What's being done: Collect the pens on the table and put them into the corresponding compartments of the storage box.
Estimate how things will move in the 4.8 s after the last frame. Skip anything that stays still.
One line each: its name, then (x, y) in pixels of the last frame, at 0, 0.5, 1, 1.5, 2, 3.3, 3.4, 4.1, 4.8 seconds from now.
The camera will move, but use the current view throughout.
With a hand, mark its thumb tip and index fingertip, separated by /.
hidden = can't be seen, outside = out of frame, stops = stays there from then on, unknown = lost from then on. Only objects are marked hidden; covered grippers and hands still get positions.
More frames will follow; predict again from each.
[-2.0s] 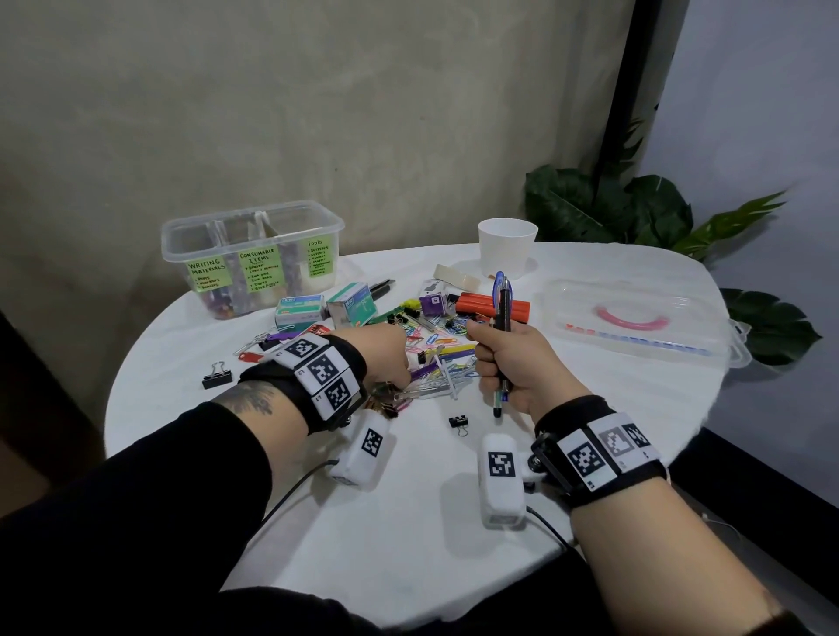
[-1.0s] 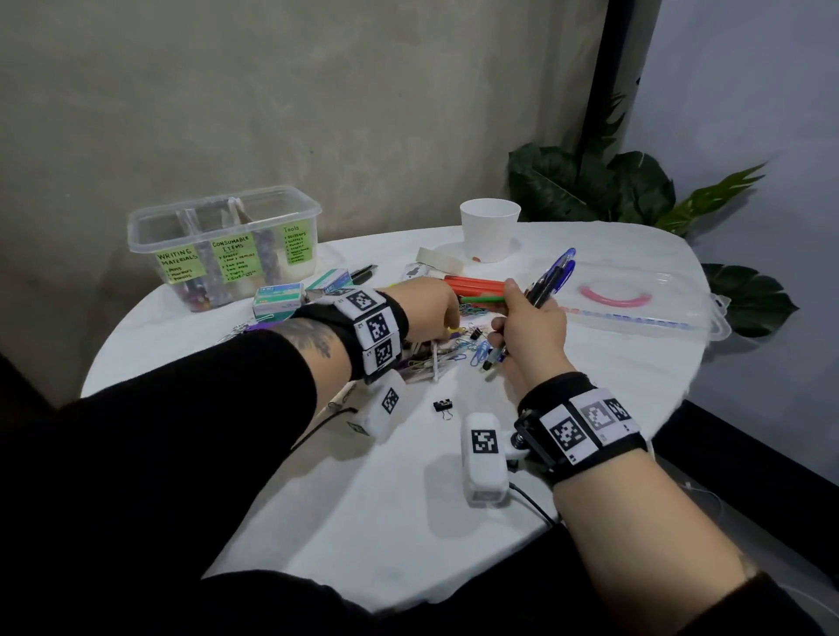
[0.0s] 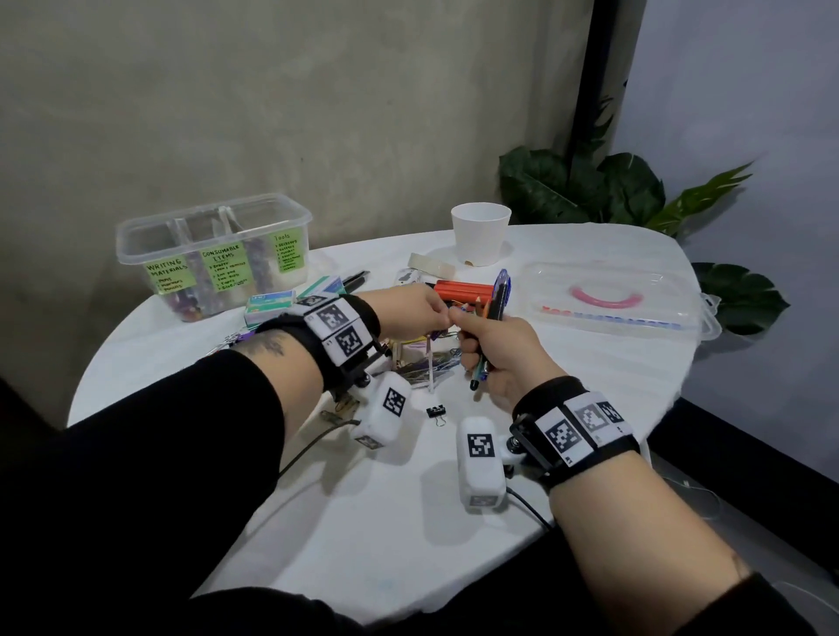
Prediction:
bundle of pens: (490, 328) (486, 318) (477, 319) (394, 291) (242, 276) (188, 248) (185, 247) (163, 255) (163, 255)
left hand: (450, 317)/(441, 332) (351, 327)/(349, 318) (362, 316)/(350, 323) (368, 271)/(369, 280) (256, 231)/(267, 255) unknown
right hand: (450, 317)/(460, 323) (455, 305)/(460, 311) (451, 303)/(453, 311) (368, 261)/(360, 286) (213, 300)/(211, 296) (194, 239)/(204, 253) (195, 239)/(206, 252) (252, 272)/(251, 274) (379, 328)/(380, 324)

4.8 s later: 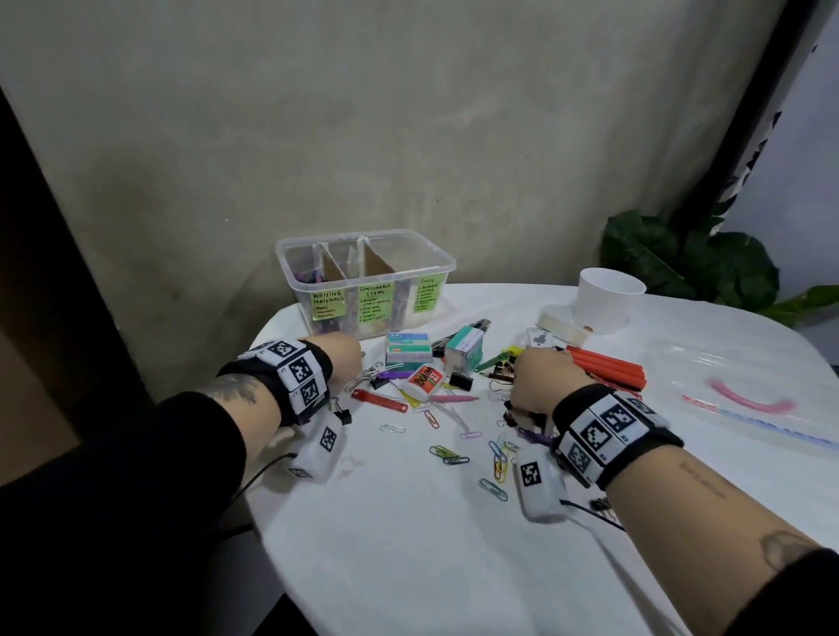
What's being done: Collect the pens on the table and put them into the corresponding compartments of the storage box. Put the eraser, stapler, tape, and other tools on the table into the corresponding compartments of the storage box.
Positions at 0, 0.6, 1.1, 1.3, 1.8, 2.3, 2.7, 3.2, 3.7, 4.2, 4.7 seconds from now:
teal and white staple box: (408, 348) (408, 348) (408, 348) (408, 348) (408, 348) (408, 348) (408, 348) (408, 348) (447, 376) (486, 356) (481, 397)
green pen: hidden hidden (494, 307) (482, 322) (466, 312) (400, 272) hidden hidden hidden hidden hidden
pink pen: (452, 399) (450, 400) (505, 325) (483, 331) (447, 310) (407, 287) hidden hidden hidden hidden hidden
thin black pen: hidden hidden hidden (505, 378) (461, 336) (413, 290) hidden hidden hidden hidden hidden
left hand: (334, 377)/(333, 370) (436, 384)/(437, 367) (505, 308)/(487, 315) (490, 340)/(474, 325) (470, 316)/(472, 335) (416, 272)/(429, 276) (319, 260)/(314, 273) (382, 303)/(377, 301) (384, 423)/(374, 375) (516, 389)/(495, 346) (500, 406)/(487, 352)
right hand: (529, 395)/(527, 390) (465, 409)/(470, 413) (512, 343)/(524, 333) (515, 372)/(509, 372) (504, 365)/(511, 372) (422, 289)/(415, 282) (383, 308)/(363, 262) (394, 354)/(389, 325) (469, 396)/(443, 357) (496, 364)/(499, 343) (613, 392)/(608, 358)

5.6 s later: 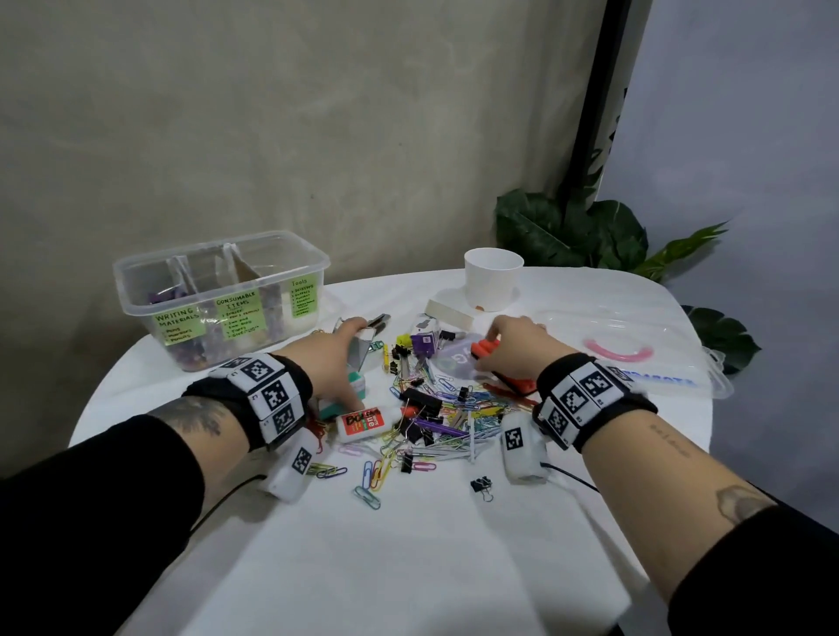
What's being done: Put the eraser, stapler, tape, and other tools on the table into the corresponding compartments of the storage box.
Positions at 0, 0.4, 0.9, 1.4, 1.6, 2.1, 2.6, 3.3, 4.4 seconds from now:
teal and white staple box: (343, 396) (365, 369) (343, 349) (312, 326) (309, 306) (297, 301) (302, 215) hidden hidden
teal and white staple box: (357, 348) (380, 329) (341, 301) (300, 300) (295, 285) (284, 290) (307, 195) hidden hidden
white glue bottle with orange cap: (368, 422) (368, 422) (368, 422) (368, 422) (368, 422) (368, 422) (368, 422) (368, 422) (360, 399)
left hand: (364, 410)/(366, 323) (386, 368)/(374, 311) (363, 334)/(335, 298) (330, 307)/(336, 306) (307, 272)/(327, 288) (290, 295)/(314, 301) (274, 289)/(270, 273) (234, 307)/(257, 287) (229, 310)/(265, 308)
right hand: (477, 363)/(490, 345) (359, 304)/(363, 331) (305, 288)/(332, 292) (296, 341)/(315, 256) (304, 358)/(307, 257) (309, 342)/(285, 267) (301, 244)/(311, 185) (272, 311)/(282, 306) (354, 434)/(354, 407)

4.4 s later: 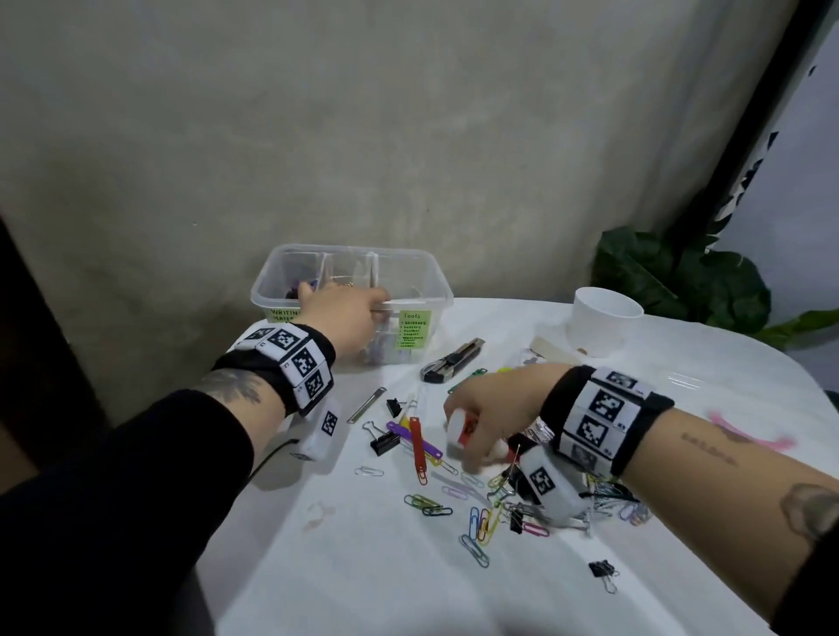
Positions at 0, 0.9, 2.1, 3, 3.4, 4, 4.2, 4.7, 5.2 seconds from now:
white glue bottle with orange cap: (477, 437) hidden (384, 291) (385, 298) stops
black and silver utility knife: (452, 361) hidden hidden (446, 363) (485, 265) (427, 255) (415, 282) hidden hidden
left hand: (354, 317)/(385, 320) (348, 312)/(391, 312) (352, 314)/(380, 317) (351, 309)/(388, 313) (354, 310)/(389, 313) (354, 312)/(387, 310) (357, 312)/(381, 316) (358, 311)/(386, 311) (370, 308)/(392, 295)
right hand: (468, 473)/(469, 443) (389, 297)/(389, 287) (368, 261)/(373, 288) (466, 371)/(465, 349) (505, 266)/(509, 256) (428, 239)/(425, 227) (424, 265)/(419, 258) (411, 289)/(420, 294) (558, 376)/(572, 358)

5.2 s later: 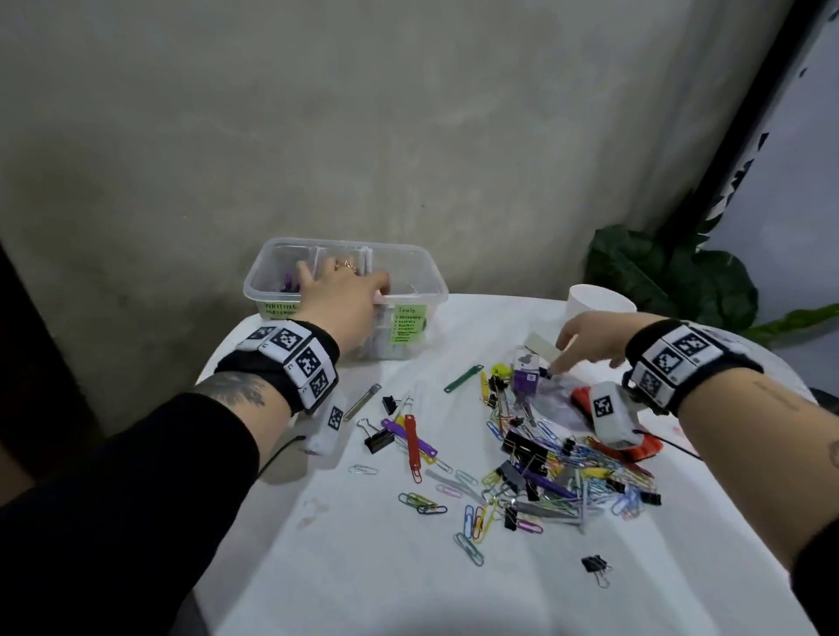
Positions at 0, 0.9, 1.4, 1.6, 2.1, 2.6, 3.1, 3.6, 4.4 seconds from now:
red stapler: (616, 426) (569, 344) (438, 225) (407, 231) (400, 285) (410, 290) stops
roll of masking tape: (544, 349) (460, 282) (414, 246) (398, 265) (388, 268) hidden hidden hidden (392, 272)
small purple and white box: (526, 378) (413, 302) (353, 261) (357, 255) (358, 259) (364, 255) (390, 270) (381, 289) (386, 286)
pile of paper clips and binder clips: (548, 466) (548, 466) (548, 466) (548, 466) (548, 466) (548, 466) (548, 466) (548, 466) (517, 456)
left hand: (365, 304)/(387, 291) (530, 348)/(530, 351) (355, 268)/(359, 263) (356, 268)/(358, 263) (356, 270)/(360, 264) (365, 264)/(370, 248) (396, 316)/(367, 273) (397, 313)/(374, 277) (538, 512)/(499, 476)
right hand: (552, 373)/(566, 355) (557, 367)/(556, 344) (428, 243)/(430, 216) (397, 252)/(396, 227) (402, 268)/(413, 250) (376, 238)/(382, 253) (398, 251)/(406, 244) (375, 282)/(379, 288) (541, 494)/(503, 449)

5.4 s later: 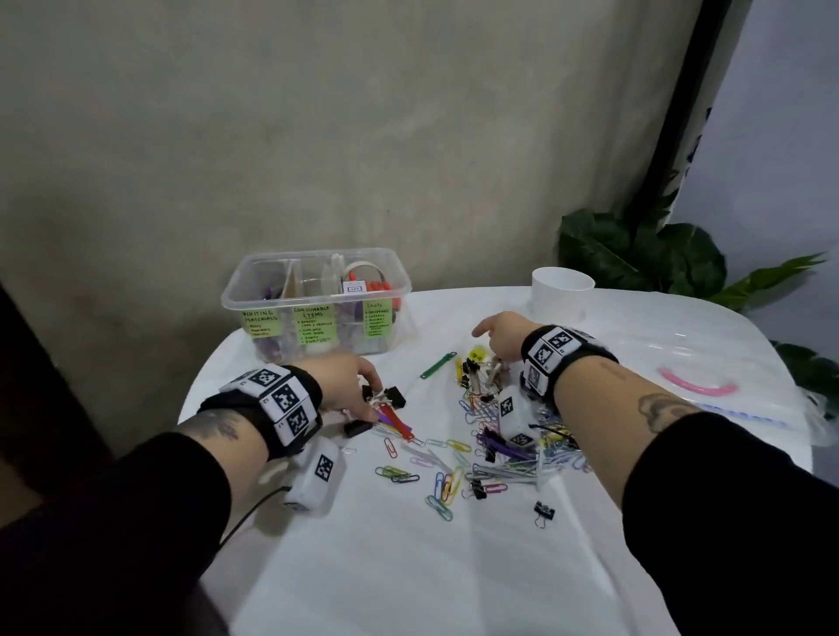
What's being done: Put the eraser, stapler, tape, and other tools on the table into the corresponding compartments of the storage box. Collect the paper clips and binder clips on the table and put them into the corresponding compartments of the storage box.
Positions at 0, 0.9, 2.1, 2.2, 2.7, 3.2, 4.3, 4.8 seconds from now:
small yellow highlighter: (478, 354) (449, 342) (399, 333) (394, 331) (262, 280) (243, 296) hidden hidden
pile of paper clips and binder clips: (498, 439) (498, 439) (498, 439) (498, 439) (498, 439) (498, 439) (484, 435) (480, 437)
left hand: (380, 421)/(378, 395) (345, 290)/(359, 292) (272, 288)/(256, 301) (263, 289)/(254, 308) (242, 289)/(236, 301) (329, 340)/(329, 336) (423, 500)/(423, 417) (449, 485)/(428, 412)
right hand: (502, 340)/(476, 339) (455, 342)/(457, 344) (412, 356)/(428, 351) (385, 334)/(393, 327) (273, 285)/(271, 289) (379, 349)/(365, 339) (540, 432)/(568, 437) (560, 470)/(557, 427)

